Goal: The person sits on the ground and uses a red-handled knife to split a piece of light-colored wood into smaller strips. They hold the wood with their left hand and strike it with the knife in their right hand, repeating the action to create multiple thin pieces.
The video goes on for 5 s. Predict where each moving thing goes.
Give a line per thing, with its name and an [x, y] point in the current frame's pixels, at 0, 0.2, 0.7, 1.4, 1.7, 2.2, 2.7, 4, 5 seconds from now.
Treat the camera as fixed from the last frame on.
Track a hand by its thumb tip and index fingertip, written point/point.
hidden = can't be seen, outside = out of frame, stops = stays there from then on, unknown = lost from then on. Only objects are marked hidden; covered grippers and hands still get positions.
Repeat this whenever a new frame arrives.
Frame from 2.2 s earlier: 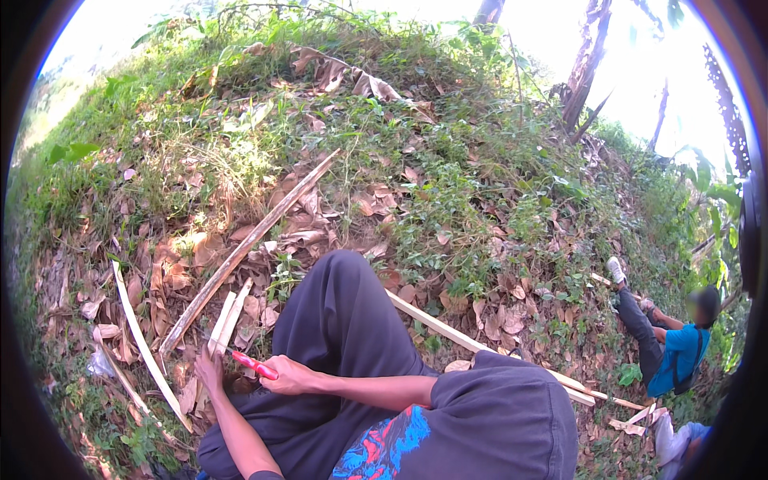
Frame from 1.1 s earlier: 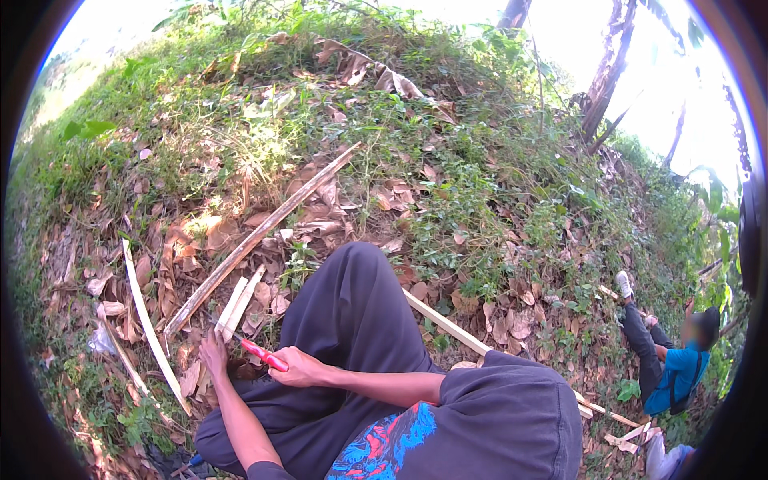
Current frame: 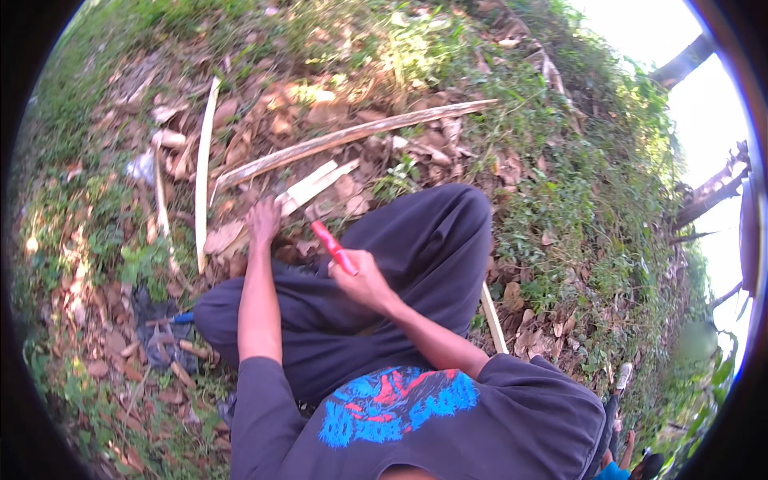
red-handled saw knife: [320, 230] [320, 230] [319, 227] [318, 235] [318, 247] [312, 220] [317, 235] stops

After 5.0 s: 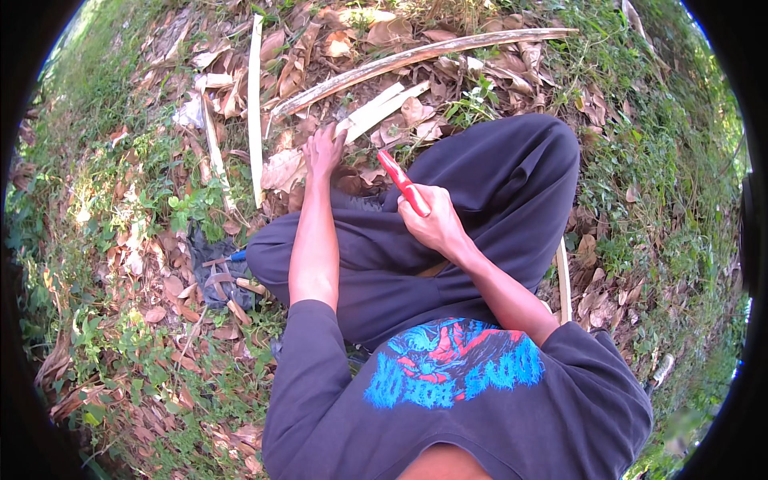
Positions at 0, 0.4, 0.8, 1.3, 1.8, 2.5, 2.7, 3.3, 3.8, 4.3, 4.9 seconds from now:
red-handled saw knife: [386, 161] [381, 161] [384, 158] [371, 152] [368, 150] [381, 149] [380, 149] [381, 151] [386, 142] [386, 140] [384, 151]
short pale wood strip: [372, 106] [375, 105] [375, 105] [376, 107] [372, 100] [360, 119] stops
left hand: [345, 132]/[333, 122] [348, 132]/[338, 123] [347, 131]/[336, 122] [348, 132]/[338, 124] [343, 127]/[333, 118] [354, 132]/[347, 122] [356, 134]/[346, 121] [360, 143]/[344, 125] stops
right hand: [404, 200]/[411, 207] [396, 197]/[405, 204] [402, 197]/[410, 204] [386, 191]/[394, 196] [382, 192]/[387, 195] [396, 191]/[402, 195] [395, 192]/[400, 196] [394, 190]/[400, 197] [399, 180]/[402, 188] [402, 178]/[403, 187] [405, 189]/[405, 199]

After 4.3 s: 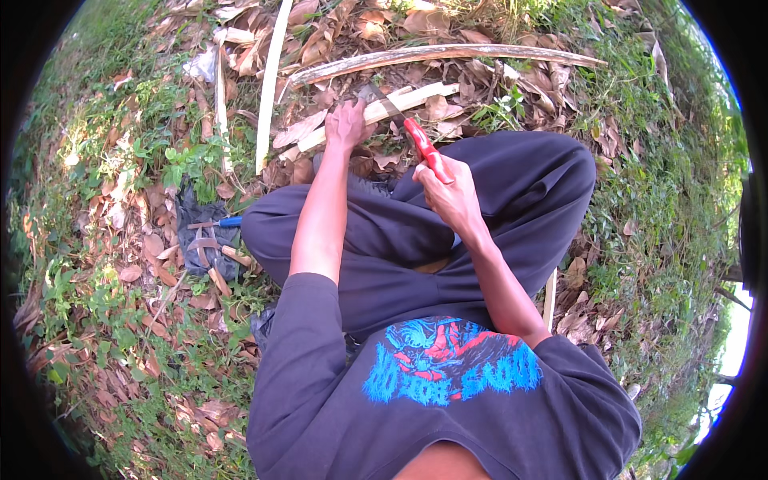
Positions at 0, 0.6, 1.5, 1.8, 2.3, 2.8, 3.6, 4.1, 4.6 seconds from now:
red-handled saw knife: [413, 128] [409, 139] [417, 152] [420, 156] [423, 158] [406, 134] [392, 126] [410, 152] [408, 150]
left hand: [373, 127]/[362, 107] [372, 125]/[359, 113] [366, 117]/[358, 113] [373, 124]/[361, 114] [372, 125]/[361, 114] [371, 124]/[360, 115] [365, 118]/[357, 113] [370, 122]/[357, 114] [361, 115]/[356, 115]
right hand: [422, 169]/[421, 179] [424, 181]/[421, 192] [434, 201]/[433, 211] [436, 207]/[434, 217] [433, 203]/[437, 215] [420, 180]/[428, 192] [407, 168]/[417, 180] [422, 198]/[428, 209] [416, 190]/[422, 198]

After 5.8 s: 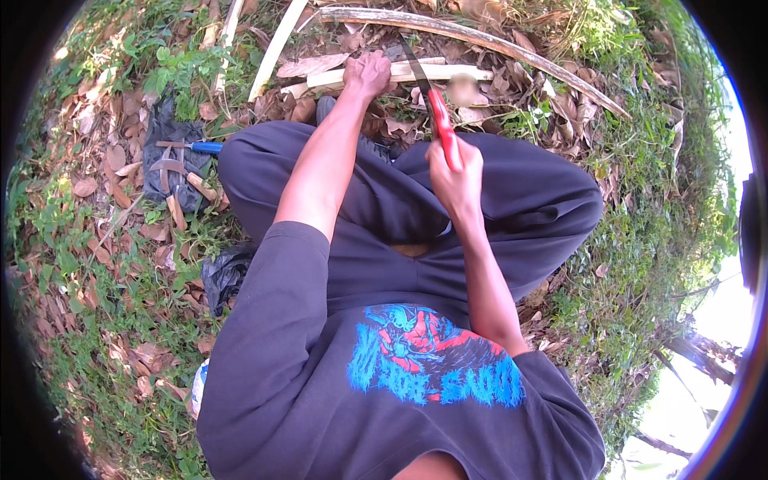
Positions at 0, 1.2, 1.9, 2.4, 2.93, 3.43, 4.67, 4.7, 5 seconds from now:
red-handled saw knife: [434, 100] [439, 105] [439, 114] [427, 91] [452, 137] [437, 118] [435, 97] stops
left hand: [388, 79]/[380, 72] [392, 80]/[384, 72] [391, 81]/[383, 73] [385, 70]/[383, 67] [382, 71]/[382, 69] [383, 71]/[382, 73] [372, 81]/[367, 65] stops
right hand: [437, 157]/[438, 170] [442, 154]/[437, 166] [442, 160]/[438, 173] [435, 144]/[431, 155] [457, 193]/[449, 205] [437, 166]/[437, 181] [431, 147]/[434, 157] stops

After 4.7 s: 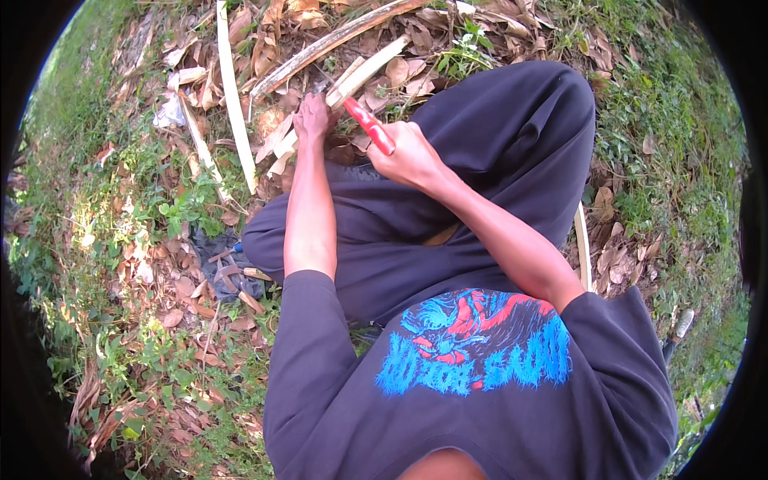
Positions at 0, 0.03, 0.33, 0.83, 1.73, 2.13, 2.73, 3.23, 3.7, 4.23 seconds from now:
red-handled saw knife: [355, 109] [357, 113] [359, 106] [353, 116] [355, 109] [378, 117] [423, 84] [369, 115] [375, 114] [371, 106]
short pale wood strip: [342, 79] [345, 81] [343, 81] [345, 83] [345, 83] [340, 86] [345, 59] [361, 71] stops
left hand: [336, 114]/[321, 105] [337, 114]/[323, 105] [339, 114]/[322, 102] [337, 115]/[323, 106] [340, 113]/[321, 109] [340, 107]/[325, 98] [329, 100]/[317, 87] [341, 109]/[326, 94] stops
right hand: [383, 150]/[393, 156] [384, 156]/[393, 161] [387, 153]/[395, 157] [372, 157]/[382, 160] [371, 152]/[381, 157] [400, 169]/[406, 174] [438, 156]/[434, 166] [396, 161]/[404, 165] [404, 155]/[419, 160] [401, 140]/[410, 151]

